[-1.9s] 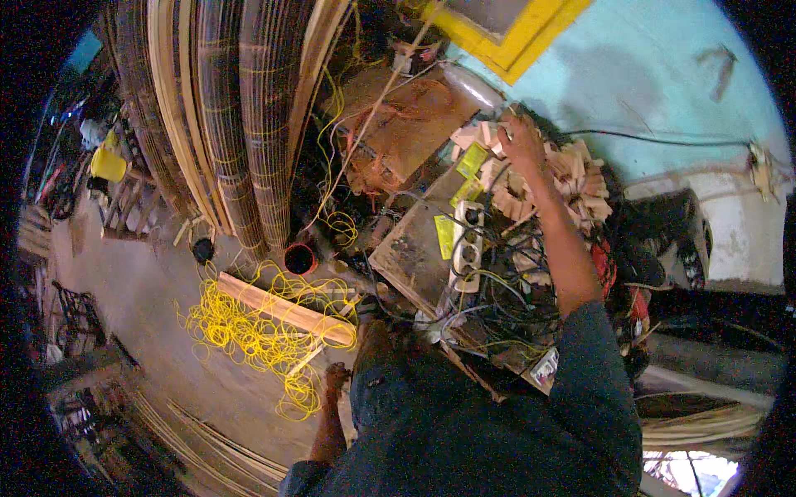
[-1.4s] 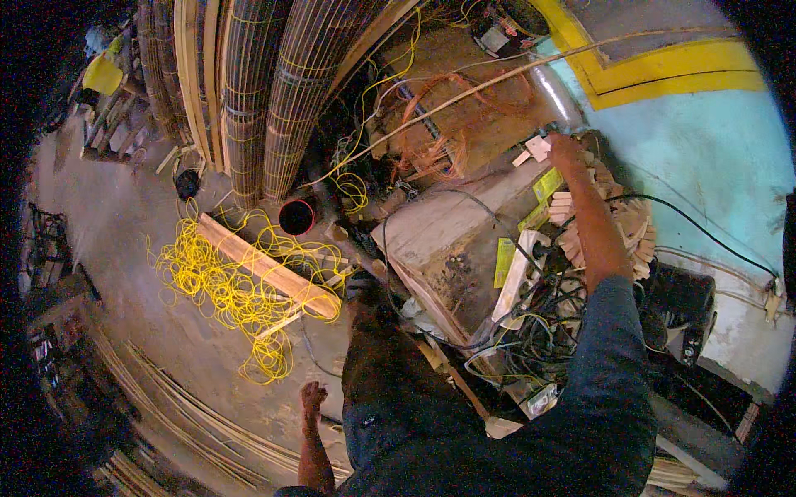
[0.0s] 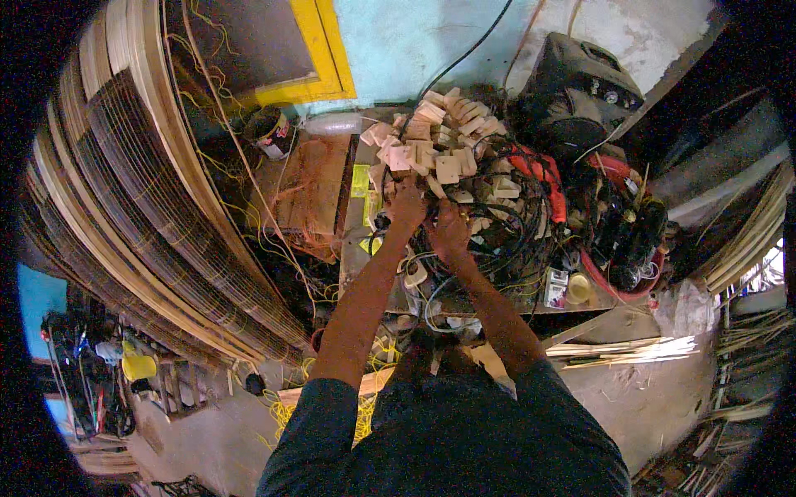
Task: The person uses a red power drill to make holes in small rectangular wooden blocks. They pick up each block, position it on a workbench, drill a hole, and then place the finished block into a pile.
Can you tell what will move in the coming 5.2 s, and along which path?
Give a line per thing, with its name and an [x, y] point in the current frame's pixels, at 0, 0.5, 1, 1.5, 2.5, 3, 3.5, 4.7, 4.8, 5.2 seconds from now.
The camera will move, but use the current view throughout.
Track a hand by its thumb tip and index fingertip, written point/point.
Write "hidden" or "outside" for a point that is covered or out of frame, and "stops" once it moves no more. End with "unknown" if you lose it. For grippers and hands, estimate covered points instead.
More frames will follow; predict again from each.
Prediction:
red power drill: [539, 174] [539, 174] [539, 174] [539, 174] [539, 174] [542, 169] [588, 170] [730, 163] [715, 145] [478, 75]
small rectangular wooden block: hidden hidden hidden hidden [353, 324] [360, 328] [370, 326] [350, 275] stops
left hand: [425, 199]/[407, 179] [457, 172]/[455, 169] [472, 267]/[473, 257] [423, 323]/[423, 318] [350, 330]/[343, 322] [353, 332]/[343, 327] [364, 330]/[354, 324] [348, 281]/[336, 277] [347, 284]/[333, 279] [361, 277]/[337, 283]
right hand: [423, 219]/[446, 197] [450, 203]/[453, 191] [455, 190]/[456, 181] [433, 193]/[434, 180] [546, 194]/[554, 189] [541, 192]/[549, 185] [584, 186]/[603, 175] [738, 155]/[715, 111] [720, 127]/[691, 92] [528, 154]/[532, 110]

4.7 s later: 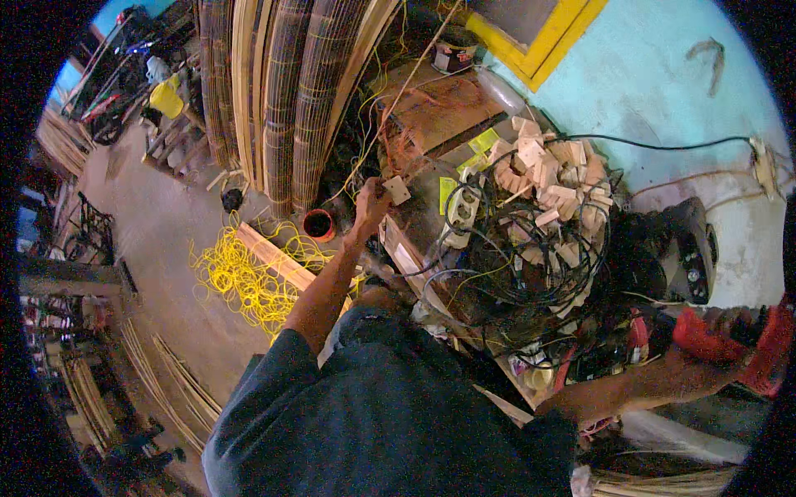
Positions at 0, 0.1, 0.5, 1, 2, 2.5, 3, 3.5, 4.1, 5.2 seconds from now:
red power drill: [744, 345] [745, 321] [655, 131] [402, 134] [384, 146] [380, 148] [379, 148] [365, 140] [359, 141] [345, 142]
small rectangular wooden block: [397, 190] [393, 190] [397, 193] [399, 197] [399, 196] [400, 196] [400, 196] [403, 197] [405, 199] [407, 203]
left hand: [392, 192]/[385, 181] [386, 194]/[379, 181] [404, 198]/[381, 185] [408, 199]/[387, 193] [421, 237]/[409, 200] [422, 239]/[410, 200] [424, 238]/[410, 200] [425, 239]/[413, 202] [424, 240]/[414, 204] [421, 239]/[416, 207]
right hand: [748, 354]/[753, 318] [753, 320]/[749, 291] [633, 219]/[654, 199] [481, 200]/[485, 192] [471, 190]/[476, 187] [466, 191]/[470, 185] [462, 192]/[470, 184] [441, 173]/[454, 155] [439, 178]/[445, 160] [427, 181]/[432, 169]

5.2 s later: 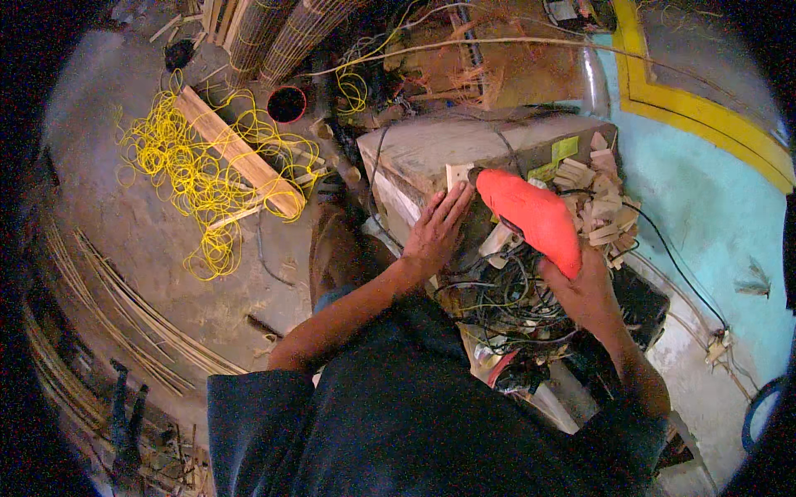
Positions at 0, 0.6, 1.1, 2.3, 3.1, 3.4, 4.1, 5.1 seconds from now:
red power drill: [531, 215] [557, 240] [557, 238] [530, 217] [593, 263] [565, 272] [549, 249] [521, 226]
left hand: [458, 228]/[471, 192] [456, 227]/[473, 191] [457, 225]/[472, 190] [458, 228]/[473, 193] [456, 172]/[460, 142] [447, 164]/[440, 143] [444, 182]/[432, 174] [446, 189]/[433, 178]
right hand: [548, 257]/[557, 238] [567, 289]/[572, 282] [566, 292]/[569, 272] [541, 265]/[548, 246] [586, 315]/[590, 307] [559, 322]/[562, 306] [554, 295]/[559, 284] [537, 272]/[541, 255]

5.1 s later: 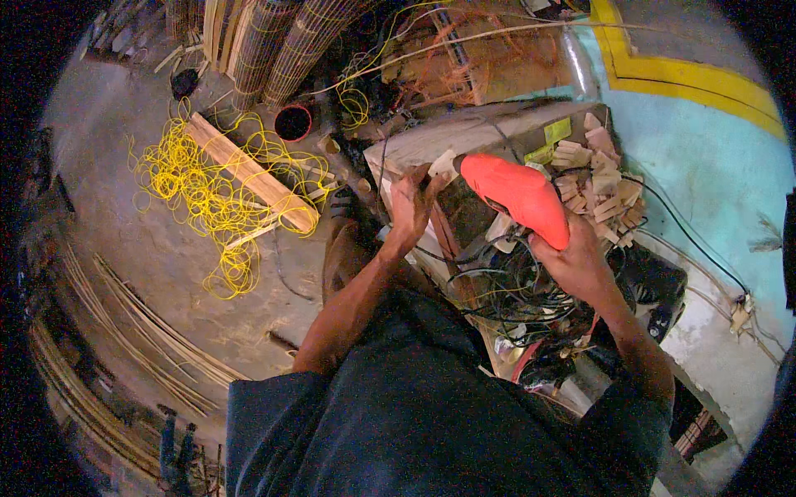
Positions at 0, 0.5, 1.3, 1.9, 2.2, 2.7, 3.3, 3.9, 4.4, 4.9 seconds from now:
red power drill: [516, 196] [510, 192] [574, 327] [568, 420] [552, 413] [567, 384] [569, 359] [584, 309] [583, 282] [585, 312]
small rectangular wooden block: [444, 166] [443, 162] [441, 159] [500, 295] [527, 311] stops
small rectangular wooden block: hidden hidden hidden hidden hidden hidden hidden hidden [567, 242] [463, 179]
left hand: [445, 177]/[433, 169] [444, 169]/[431, 161] [439, 170]/[434, 162] [504, 298]/[509, 286] [522, 318]/[539, 302] [587, 224]/[593, 212] [585, 213]/[598, 195] [571, 210]/[577, 191] [559, 247]/[569, 219] [462, 197]/[463, 152]
right hand: [537, 238]/[540, 222] [524, 239]/[527, 224] [546, 367]/[559, 356] [547, 425]/[543, 422] [526, 421]/[521, 414] [538, 398]/[537, 397] [548, 371]/[548, 368] [559, 333]/[560, 330] [566, 296]/[568, 292] [567, 334]/[569, 329]

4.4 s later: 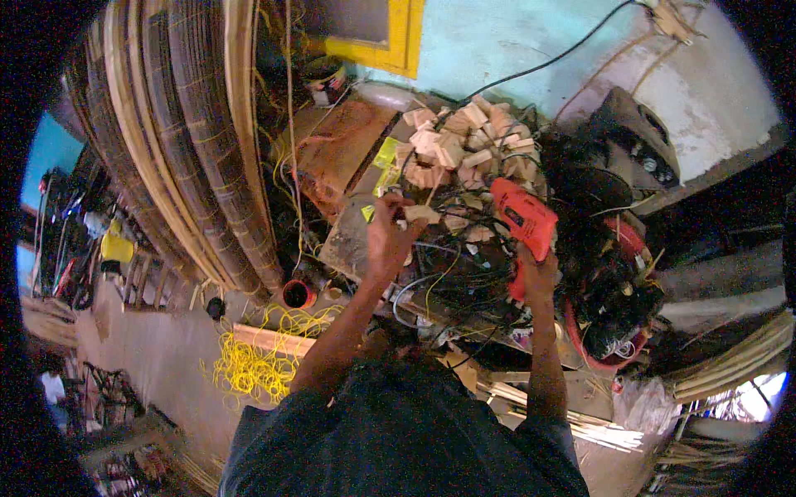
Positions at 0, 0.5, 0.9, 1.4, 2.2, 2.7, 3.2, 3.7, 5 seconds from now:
red power drill: [525, 220] [531, 240] [547, 237] [461, 214] [376, 224] [351, 221] [352, 221] [354, 213] [336, 220]
small rectangular wooden block: [422, 215] [330, 252] [338, 253] [334, 252] [332, 247] stops
left hand: [421, 225]/[397, 202] [338, 262]/[315, 238] [345, 264]/[326, 249] [346, 263]/[319, 244] [371, 277]/[344, 251] [367, 275]/[341, 250] [370, 276]/[344, 251] [370, 277]/[348, 253] [365, 280]/[345, 252]
right hand: [520, 246]/[527, 241] [532, 276]/[541, 269] [541, 287]/[561, 274] [473, 262]/[484, 244] [395, 247]/[399, 241] [365, 237]/[377, 234] [366, 238]/[375, 229] [370, 218]/[378, 201] [351, 233]/[354, 227]

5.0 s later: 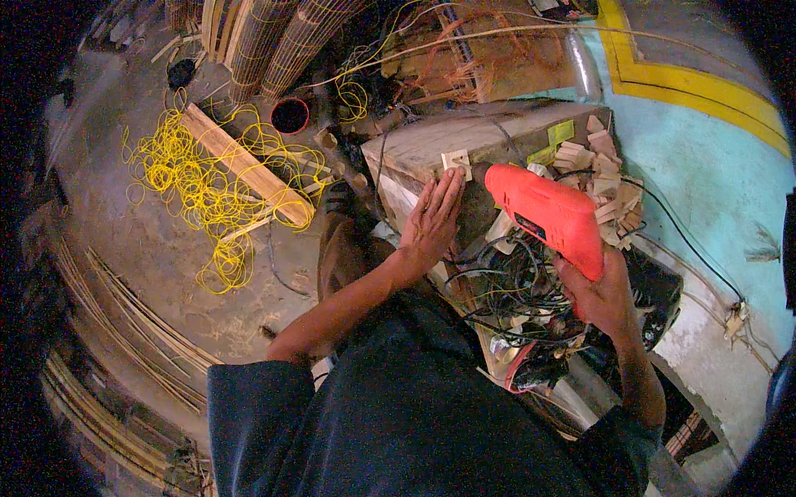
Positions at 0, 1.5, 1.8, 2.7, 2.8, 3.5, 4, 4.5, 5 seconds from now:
red power drill: [550, 215] [572, 234] [599, 261] [530, 237] [527, 230] [520, 199] [513, 199] [570, 273] [557, 389]
small rectangular wooden block: [456, 164] [477, 158] [485, 162] [434, 158] [437, 160] [439, 162] [439, 164] [417, 159] [482, 260]
left hand: [452, 225]/[461, 183] [458, 216]/[466, 174] [485, 176]/[483, 149] [432, 168]/[426, 172] [434, 170]/[426, 176] [439, 173]/[425, 172] [438, 171]/[424, 176] [414, 176]/[411, 165] [477, 269]/[479, 249]
right hand: [563, 262]/[566, 255] [579, 285]/[588, 257] [592, 310]/[596, 299] [534, 285]/[536, 278] [532, 278]/[535, 272] [538, 241]/[542, 234] [525, 245]/[530, 234] [558, 327]/[565, 310] [526, 403]/[528, 398]

